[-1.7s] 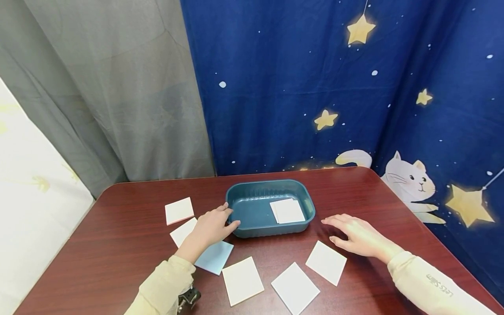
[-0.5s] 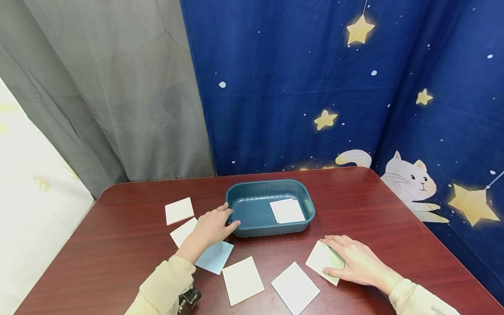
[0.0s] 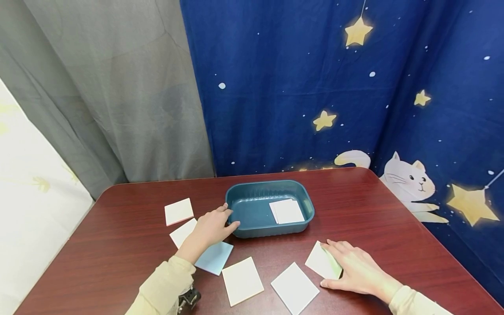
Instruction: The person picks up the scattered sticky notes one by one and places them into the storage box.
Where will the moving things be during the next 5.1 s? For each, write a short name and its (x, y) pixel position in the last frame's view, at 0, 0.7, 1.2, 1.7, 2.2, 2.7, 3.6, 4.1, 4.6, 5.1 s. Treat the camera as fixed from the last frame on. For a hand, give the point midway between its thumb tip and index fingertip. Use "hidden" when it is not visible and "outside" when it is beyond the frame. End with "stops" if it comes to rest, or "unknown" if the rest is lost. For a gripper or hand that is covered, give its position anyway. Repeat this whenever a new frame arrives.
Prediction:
pale green sticky note pad: (324, 262) (325, 257) (325, 257) (325, 257) (326, 253) (328, 247) (329, 236) (325, 228) (322, 220) (317, 210)
right hand: (317, 263) (322, 259) (322, 261) (321, 261) (322, 257) (324, 251) (325, 239) unknown

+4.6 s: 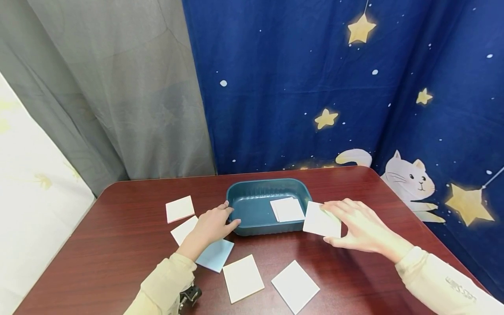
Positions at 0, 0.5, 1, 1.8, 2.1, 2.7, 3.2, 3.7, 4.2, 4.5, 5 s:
pale green sticky note pad: (322, 220) (318, 210) (313, 201) (302, 194) (298, 193) (293, 196) (289, 199) (287, 201) (286, 202) (286, 203) (286, 207)
right hand: (319, 224) (315, 213) (308, 205) (299, 199) (295, 198) (290, 200) (286, 204) (284, 205) (282, 206) (282, 206) (284, 210)

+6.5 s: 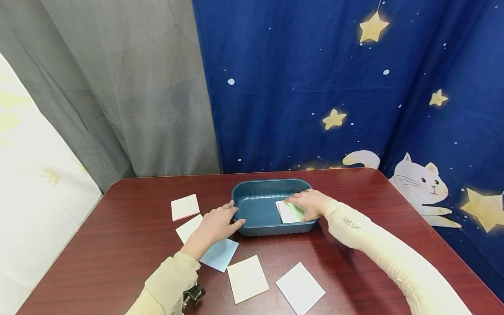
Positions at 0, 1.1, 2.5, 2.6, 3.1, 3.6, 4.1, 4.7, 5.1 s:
right hand: (288, 213) (292, 206) (301, 216) (302, 217) (299, 233) (297, 252) (297, 269) (295, 282) (293, 291)

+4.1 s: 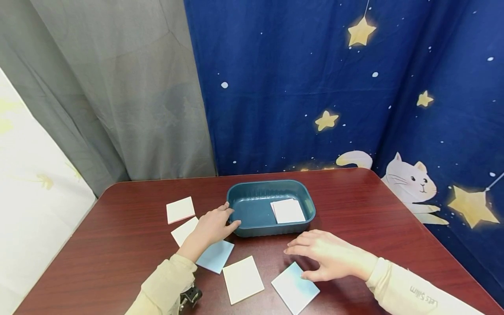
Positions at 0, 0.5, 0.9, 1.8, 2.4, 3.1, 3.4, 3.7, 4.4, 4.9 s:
pale blue sticky note pad: (295, 287) (295, 287) (295, 287) (295, 287) (296, 290) (298, 291) (300, 291) (301, 290) (303, 285) (304, 273)
right hand: (289, 266) (287, 279) (285, 287) (286, 294) (288, 294) (289, 296) (290, 296) (293, 296) (296, 291) (296, 278)

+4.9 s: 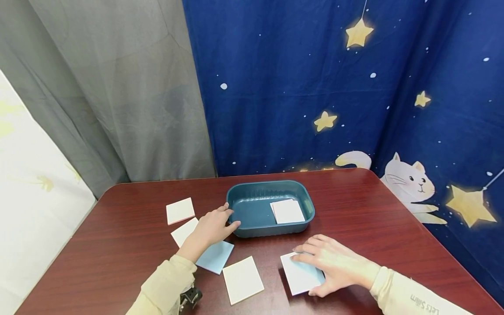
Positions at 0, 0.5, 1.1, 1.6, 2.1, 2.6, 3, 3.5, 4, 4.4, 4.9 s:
pale blue sticky note pad: (303, 272) (303, 253) (303, 233) (303, 221) (301, 208) (301, 201) (300, 199) (297, 199) (294, 200) (292, 203) (289, 204)
right hand: (296, 278) (296, 260) (296, 238) (296, 226) (294, 214) (295, 206) (294, 204) (290, 204) (288, 206) (286, 207) (283, 209)

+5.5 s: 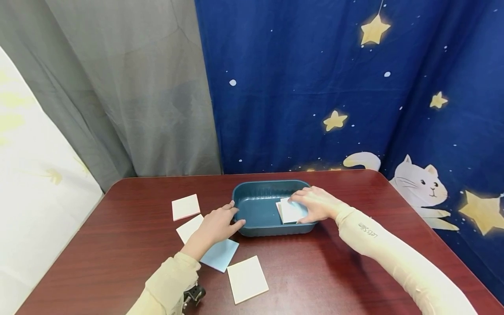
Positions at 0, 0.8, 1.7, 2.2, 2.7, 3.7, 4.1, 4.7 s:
right hand: (289, 213) (288, 214) (288, 209) (297, 202) (301, 209) stops

